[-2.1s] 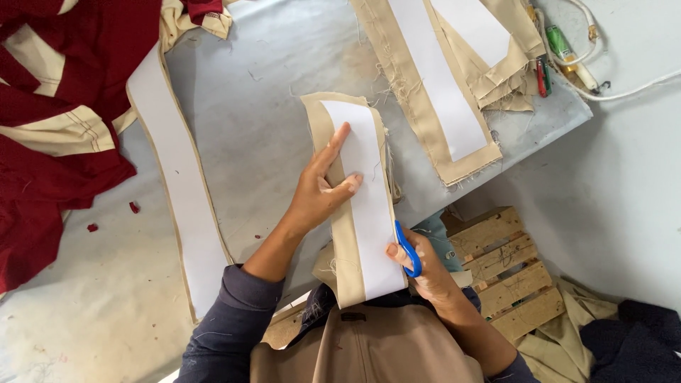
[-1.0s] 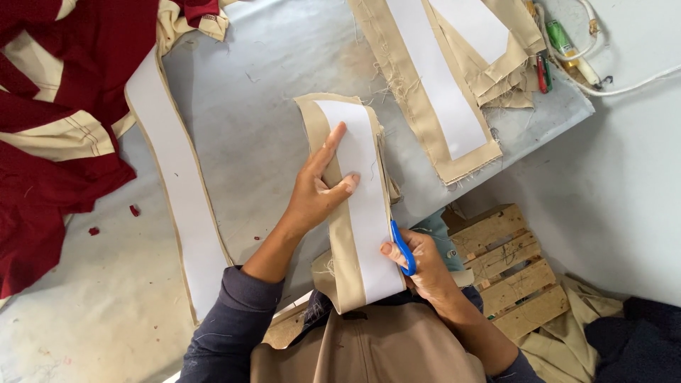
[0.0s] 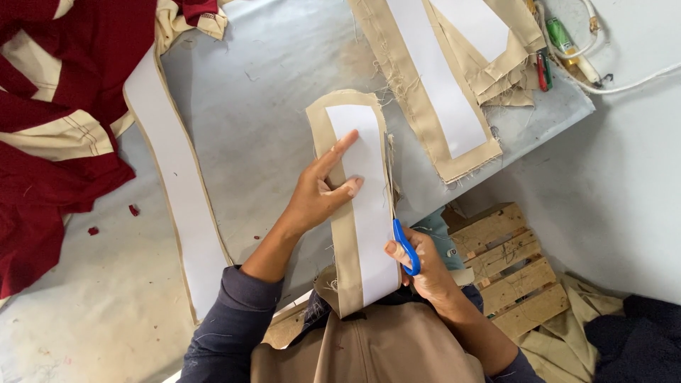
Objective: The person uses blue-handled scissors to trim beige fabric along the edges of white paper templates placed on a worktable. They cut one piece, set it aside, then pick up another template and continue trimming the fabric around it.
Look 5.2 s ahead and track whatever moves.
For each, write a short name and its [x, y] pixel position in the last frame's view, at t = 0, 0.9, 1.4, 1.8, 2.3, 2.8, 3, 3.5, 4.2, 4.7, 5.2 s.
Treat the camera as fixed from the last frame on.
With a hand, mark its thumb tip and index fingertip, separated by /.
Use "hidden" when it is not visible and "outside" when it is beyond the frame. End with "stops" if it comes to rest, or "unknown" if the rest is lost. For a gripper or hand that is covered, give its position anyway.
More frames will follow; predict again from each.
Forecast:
blue-handled scissors: [397, 223] [392, 229] [401, 227] [399, 228] [397, 227] [404, 215] [403, 215] [405, 216] [410, 210] [408, 212] [417, 212]
beige fabric strip with white template: [362, 211] [354, 210] [367, 210] [365, 210] [365, 210] [378, 221] [378, 221] [378, 220] [381, 226] [380, 226] [375, 228]
left hand: [357, 185]/[354, 133] [341, 160]/[341, 142] [358, 176]/[351, 127] [356, 175]/[350, 126] [356, 179]/[349, 128] [371, 193]/[368, 138] [370, 193]/[367, 138] [369, 194]/[366, 136] [372, 199]/[373, 143] [372, 200]/[372, 145] [365, 197]/[336, 135]
right hand: [383, 243]/[391, 252] [377, 248]/[386, 257] [384, 244]/[387, 249] [381, 244]/[385, 252] [380, 245]/[388, 255] [391, 233]/[392, 238] [393, 234]/[395, 239] [384, 230]/[393, 242] [390, 224]/[396, 236] [391, 232]/[398, 245] [389, 244]/[394, 246]

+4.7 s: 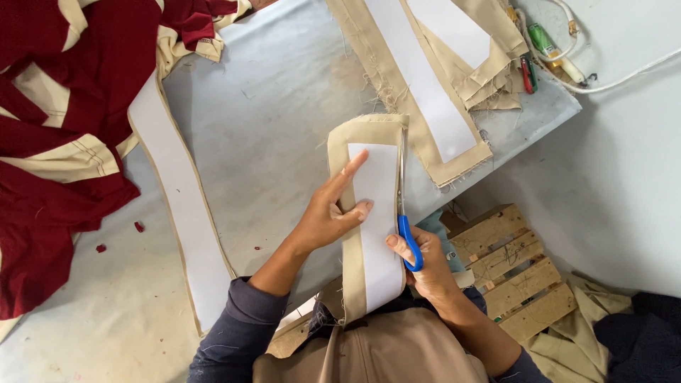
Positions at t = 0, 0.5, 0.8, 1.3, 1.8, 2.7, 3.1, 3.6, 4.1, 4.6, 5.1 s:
blue-handled scissors: [403, 217] [412, 217] [425, 220] [395, 229] [396, 229] [388, 235] [367, 257] [370, 236] stops
beige fabric strip with white template: [375, 232] [370, 234] [375, 235] [255, 173] [222, 176] [222, 181] [237, 179] [242, 197] [245, 198] [249, 196] [252, 196]
left hand: [366, 207]/[363, 154] [358, 205]/[328, 146] [379, 250]/[369, 234] [243, 161]/[242, 142] [310, 170]/[305, 130] [293, 171]/[303, 169] [305, 161]/[335, 153] [309, 179]/[341, 161] [307, 182]/[340, 160] stops
right hand: [387, 237]/[395, 250] [385, 249]/[391, 251] [395, 247]/[397, 250] [387, 258]/[385, 264] [390, 258]/[385, 265] [382, 266]/[379, 271] [368, 291]/[365, 295] [368, 271]/[361, 271] [365, 271]/[357, 271] [365, 270]/[360, 273] [363, 269]/[366, 280]

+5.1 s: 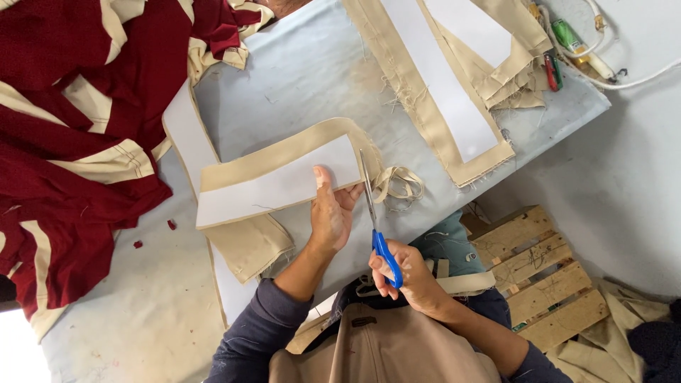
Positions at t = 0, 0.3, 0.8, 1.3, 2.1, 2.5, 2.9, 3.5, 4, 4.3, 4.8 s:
blue-handled scissors: [376, 226] [376, 227] [380, 219] [379, 220] [378, 223] [383, 212] [383, 211] [382, 212] [382, 213] [382, 213] [373, 220]
beige fabric strip with white template: [262, 185] [261, 185] [265, 189] [267, 189] [267, 190] [271, 191] [272, 191] [273, 192] [272, 191] [273, 189] [261, 166]
left hand: [312, 172]/[343, 150] [311, 172]/[341, 149] [327, 179]/[355, 164] [324, 179]/[357, 164] [325, 178]/[359, 163] [331, 183]/[363, 170] [334, 185]/[365, 173] [333, 183]/[367, 170] [331, 187]/[363, 174] [330, 184]/[363, 170] [316, 156]/[314, 145]
right hand: [369, 258]/[372, 269] [369, 260]/[374, 271] [376, 253]/[372, 259] [371, 254]/[371, 263] [372, 255]/[374, 267] [376, 245]/[371, 251] [375, 245]/[371, 250] [374, 244]/[371, 254] [372, 247]/[374, 258] [372, 249]/[375, 260] [367, 251]/[373, 265]

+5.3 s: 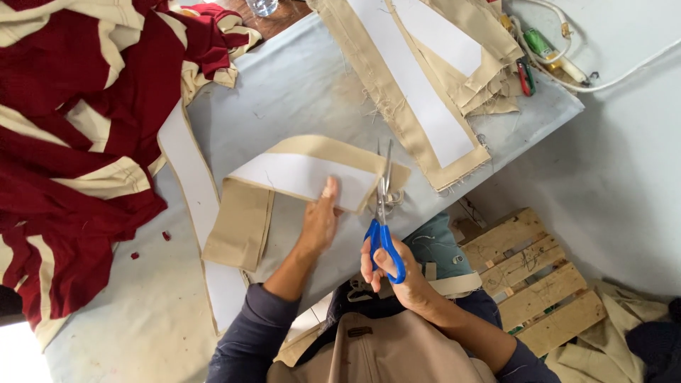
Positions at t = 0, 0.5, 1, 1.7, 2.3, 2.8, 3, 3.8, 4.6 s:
blue-handled scissors: [382, 218] [390, 215] [379, 216] [358, 240] [368, 232] [368, 233] [368, 233] stops
beige fabric strip with white template: [275, 172] [279, 177] [266, 155] [245, 149] [266, 150] stops
left hand: [332, 181]/[342, 171] [341, 185]/[361, 183] [337, 171]/[327, 163] [285, 160]/[282, 154] [312, 172]/[309, 166] [311, 172]/[309, 166] [311, 172]/[308, 167] [309, 170]/[306, 164] [307, 166]/[304, 158]
right hand: [374, 249]/[362, 251] [379, 242]/[369, 249] [368, 249]/[370, 259] [365, 280]/[362, 274] [372, 271]/[367, 266] [371, 271]/[368, 268] [372, 272]/[368, 268] [370, 271]/[372, 271] [371, 268]/[381, 274]

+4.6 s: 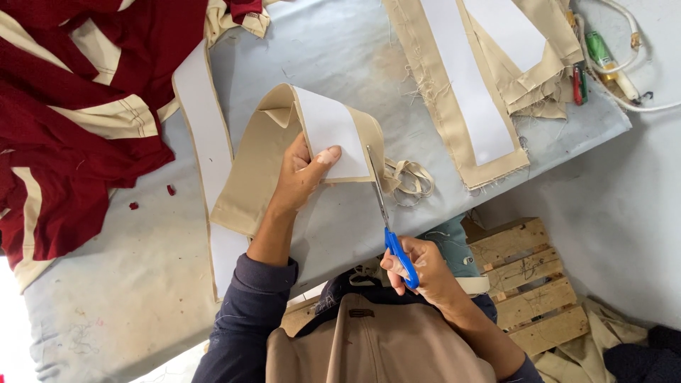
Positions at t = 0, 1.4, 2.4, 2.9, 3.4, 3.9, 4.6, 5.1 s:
blue-handled scissors: [387, 227] [379, 242] [379, 241] [380, 242] [380, 240] [392, 238] [404, 233] [401, 230]
beige fabric strip with white template: [293, 119] [277, 117] [275, 116] [275, 117] [271, 115] [284, 128] [333, 139] [332, 139]
left hand: [336, 145]/[333, 135] [313, 140]/[319, 130] [311, 140]/[317, 125] [311, 140]/[317, 125] [308, 138]/[311, 119] [338, 151]/[296, 90] [375, 175]/[364, 118] [373, 174]/[361, 117]
right hand: [381, 261]/[389, 268] [380, 283]/[388, 285] [381, 281]/[388, 284] [382, 277]/[389, 283] [380, 280]/[389, 282] [396, 278]/[398, 277] [401, 267]/[397, 267] [395, 265]/[398, 271]

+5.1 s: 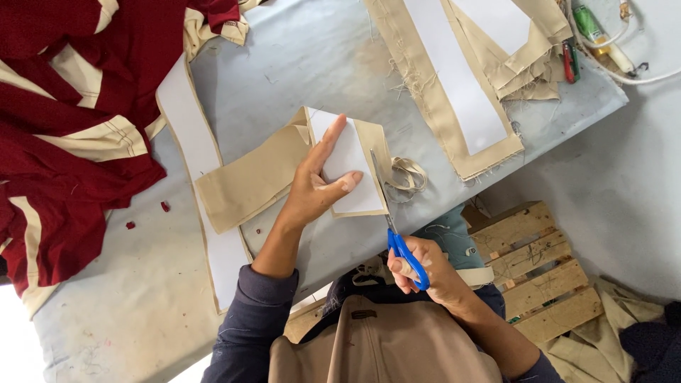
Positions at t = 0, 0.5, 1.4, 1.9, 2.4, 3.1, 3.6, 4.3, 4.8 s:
blue-handled scissors: [392, 228] [392, 228] [398, 232] [398, 231] [397, 229] [394, 220] [392, 220] [390, 231] [376, 231]
beige fabric strip with white template: [311, 144] [310, 143] [310, 150] [309, 149] [309, 149] [328, 148] [327, 148] [331, 160] [311, 118]
left hand: [356, 175]/[338, 118] [354, 174]/[336, 118] [360, 177]/[358, 124] [358, 177]/[357, 127] [358, 177]/[356, 130] [370, 180]/[364, 122] [369, 180]/[360, 122] [329, 155]/[320, 106] [291, 130]/[265, 85]

